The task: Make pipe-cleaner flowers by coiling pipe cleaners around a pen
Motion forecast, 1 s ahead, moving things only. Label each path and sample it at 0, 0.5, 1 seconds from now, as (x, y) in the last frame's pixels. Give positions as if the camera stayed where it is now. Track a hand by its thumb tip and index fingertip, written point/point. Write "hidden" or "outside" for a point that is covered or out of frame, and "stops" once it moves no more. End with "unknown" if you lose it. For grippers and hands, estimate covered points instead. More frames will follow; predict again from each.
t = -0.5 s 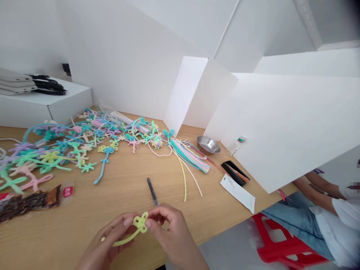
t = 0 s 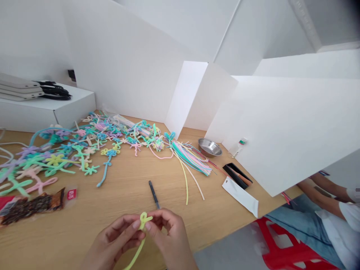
right hand: (147, 223)/(145, 218) (145, 223)/(144, 225) (150, 222)/(148, 222)

